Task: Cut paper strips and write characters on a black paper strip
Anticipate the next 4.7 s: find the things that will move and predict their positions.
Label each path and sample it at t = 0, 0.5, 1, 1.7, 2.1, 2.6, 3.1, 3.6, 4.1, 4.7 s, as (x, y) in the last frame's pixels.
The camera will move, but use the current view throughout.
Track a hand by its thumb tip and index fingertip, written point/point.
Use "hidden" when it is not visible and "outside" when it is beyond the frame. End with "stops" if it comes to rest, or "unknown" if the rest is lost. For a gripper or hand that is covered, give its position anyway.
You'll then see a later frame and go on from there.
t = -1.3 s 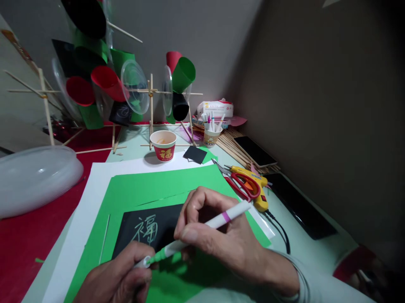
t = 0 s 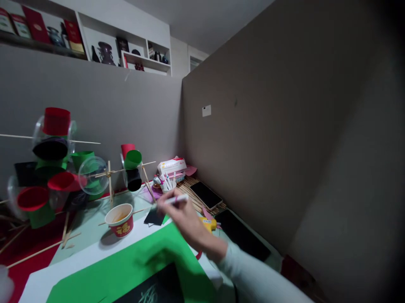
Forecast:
white marker pen with purple band: (172, 200) (170, 183) hidden hidden hidden hidden hidden hidden hidden hidden
black paper strip with written characters: (130, 300) (130, 300) (130, 300) outside outside outside (113, 276) (109, 273) (110, 285) outside
right hand: (154, 202)/(159, 206) (167, 179)/(170, 174) (170, 187)/(170, 182) (170, 281)/(166, 273) (165, 268)/(166, 268) (162, 256)/(168, 262) (157, 255)/(161, 258) (148, 275)/(155, 274) (144, 252)/(140, 244) (134, 280)/(146, 251)

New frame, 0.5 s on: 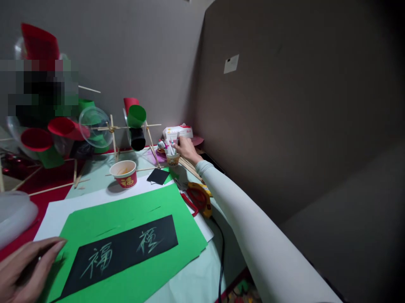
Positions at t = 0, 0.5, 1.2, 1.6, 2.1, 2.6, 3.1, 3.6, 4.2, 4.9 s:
black paper strip with written characters: (123, 251) (123, 251) (124, 253) (124, 249) (122, 238) (116, 218) (111, 215) (111, 225) (125, 240) (122, 243)
right hand: (172, 145)/(175, 141) (174, 153)/(174, 148) (167, 229)/(164, 222) (164, 219)/(165, 219) (161, 210)/(166, 215) (157, 208)/(161, 211) (148, 222)/(154, 222) (145, 204)/(141, 197) (134, 224)/(147, 203) (136, 224)/(140, 219)

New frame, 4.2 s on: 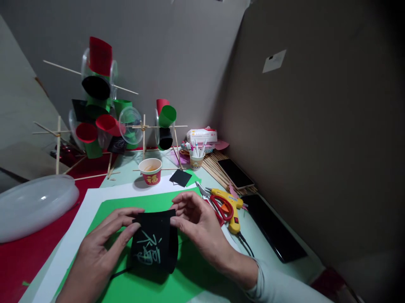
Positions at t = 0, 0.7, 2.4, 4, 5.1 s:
black paper strip with written characters: (154, 241) (149, 246) (147, 262) (159, 231) (158, 240)
left hand: (138, 224)/(139, 225) (135, 231)/(132, 232) (136, 230)/(134, 223) (162, 241)/(152, 223) (151, 236)/(142, 221)
right hand: (164, 225)/(175, 204) (165, 225)/(168, 219) (167, 221)/(164, 222) (178, 205)/(180, 204) (174, 209)/(176, 207)

